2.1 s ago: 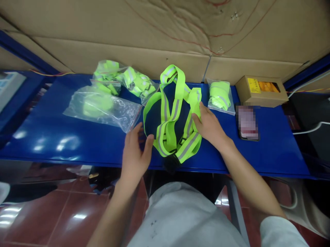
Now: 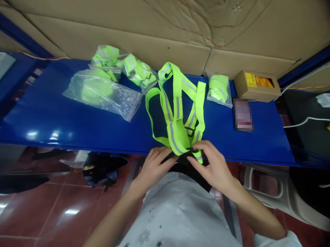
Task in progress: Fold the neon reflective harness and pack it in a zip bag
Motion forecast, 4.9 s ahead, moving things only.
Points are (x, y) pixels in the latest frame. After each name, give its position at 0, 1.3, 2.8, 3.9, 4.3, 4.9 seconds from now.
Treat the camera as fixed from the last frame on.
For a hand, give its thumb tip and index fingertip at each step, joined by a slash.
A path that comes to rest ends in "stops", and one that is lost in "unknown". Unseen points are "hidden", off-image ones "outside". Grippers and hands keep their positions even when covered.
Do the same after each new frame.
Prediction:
neon reflective harness: (178, 115) (177, 115) (180, 123) (184, 118) (183, 117) (183, 115)
left hand: (173, 160)/(178, 157) (188, 153)/(191, 147) unknown
right hand: (190, 157)/(191, 149) (198, 149)/(196, 146) (197, 167)/(190, 171) (189, 167)/(185, 167) (187, 163)/(183, 164) (204, 109)/(206, 110)

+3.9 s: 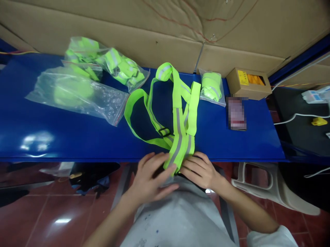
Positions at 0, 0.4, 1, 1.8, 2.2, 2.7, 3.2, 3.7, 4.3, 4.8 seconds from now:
neon reflective harness: (177, 120) (176, 119) (176, 116) (179, 120) (178, 124) (180, 127) (177, 116) (184, 117) (184, 118) (185, 120)
left hand: (169, 175)/(170, 164) (156, 114)/(144, 99) (166, 96)/(153, 82) (181, 106)/(178, 91) (188, 118)/(188, 109) (187, 116)/(188, 108) (173, 112)/(170, 99) (178, 119)/(175, 108) (178, 171)/(187, 159) (177, 167)/(188, 164)
right hand: (184, 172)/(180, 172) (181, 168)/(177, 169) (197, 110)/(199, 110) (172, 60)/(176, 65) (165, 70)/(169, 71) (163, 68)/(163, 62) (198, 113)/(199, 105) (193, 118)/(192, 107) (185, 178)/(187, 153) (191, 170)/(186, 158)

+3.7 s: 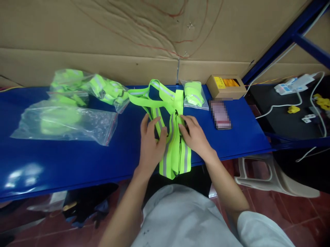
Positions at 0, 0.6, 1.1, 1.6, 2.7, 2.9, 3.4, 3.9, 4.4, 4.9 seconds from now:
left hand: (166, 129)/(162, 119) (175, 179)/(180, 165) (173, 175)/(182, 170) (174, 177)/(183, 171) (155, 165)/(153, 158) (164, 157)/(164, 152) (167, 163)/(173, 154) (172, 172)/(179, 167) (177, 164)/(175, 153) (160, 155)/(166, 148)
right hand: (180, 125)/(178, 115) (181, 184)/(179, 159) (186, 175)/(180, 165) (188, 172)/(180, 165) (189, 157)/(183, 152) (189, 163)/(181, 158) (185, 169)/(179, 165) (187, 171)/(179, 168) (184, 159)/(178, 155) (191, 156)/(181, 153)

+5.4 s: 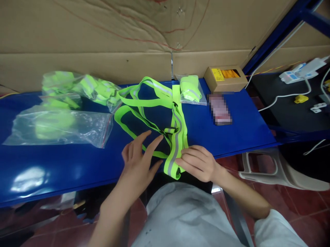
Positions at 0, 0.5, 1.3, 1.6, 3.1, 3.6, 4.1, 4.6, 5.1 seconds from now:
neon reflective harness: (168, 123) (168, 127) (163, 126) (162, 128) (167, 130) (166, 125) (167, 126) (157, 124) (149, 139)
left hand: (155, 155)/(163, 137) (167, 165)/(175, 157) (138, 154)/(135, 146) (147, 139)/(137, 127) unknown
right hand: (184, 165)/(176, 164) (185, 174)/(176, 171) (179, 174)/(172, 171) (179, 179)/(173, 170) (138, 83)/(143, 86) (158, 88)/(161, 92) (158, 89)/(165, 94) (170, 113)/(167, 102) (125, 118)/(123, 120)

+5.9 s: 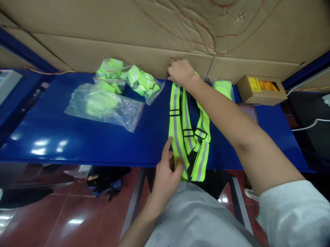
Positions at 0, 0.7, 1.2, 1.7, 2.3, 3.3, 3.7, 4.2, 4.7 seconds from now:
neon reflective harness: (188, 127) (189, 122) (192, 124) (192, 124) (192, 124) (193, 125) (195, 126) (192, 121) (191, 121)
left hand: (180, 157)/(169, 137) (184, 156)/(189, 141) (183, 159)/(188, 156) (180, 172)/(192, 169) (190, 178)/(195, 169) (191, 176)/(200, 171) (197, 176)/(200, 167) (193, 148)/(190, 142) (199, 173)/(196, 150)
right hand: (167, 78)/(172, 78) (200, 127)/(196, 117) (203, 176)/(198, 177) (203, 176)/(199, 176) (203, 181)/(204, 171) (208, 178)/(202, 174) (212, 175)/(205, 169) (200, 146)/(199, 140) (201, 149)/(198, 144)

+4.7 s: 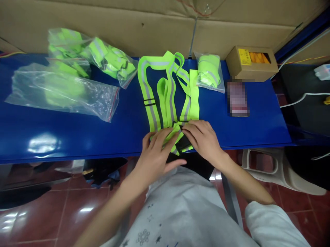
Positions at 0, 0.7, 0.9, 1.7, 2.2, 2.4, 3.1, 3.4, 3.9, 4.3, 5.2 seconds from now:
neon reflective harness: (172, 103) (169, 107) (170, 107) (173, 107) (171, 98) (171, 97) (173, 104) (174, 103) (175, 102) (175, 105) (175, 109)
left hand: (184, 157)/(180, 135) (163, 154)/(155, 133) (161, 153)/(160, 136) (174, 152)/(176, 140) (178, 115)/(177, 115) (174, 107)/(172, 101) (184, 114)/(178, 101) (197, 147)/(188, 115) (191, 124)/(191, 112) (195, 126)/(191, 121) (176, 109)/(182, 112)
right hand: (185, 133)/(182, 129) (181, 156)/(181, 130) (182, 155)/(181, 130) (184, 154)/(181, 141) (181, 115)/(187, 117) (175, 105)/(178, 104) (181, 109)/(174, 100) (181, 132)/(170, 130) (178, 136)/(171, 112) (182, 141)/(173, 120) (187, 130)/(173, 130)

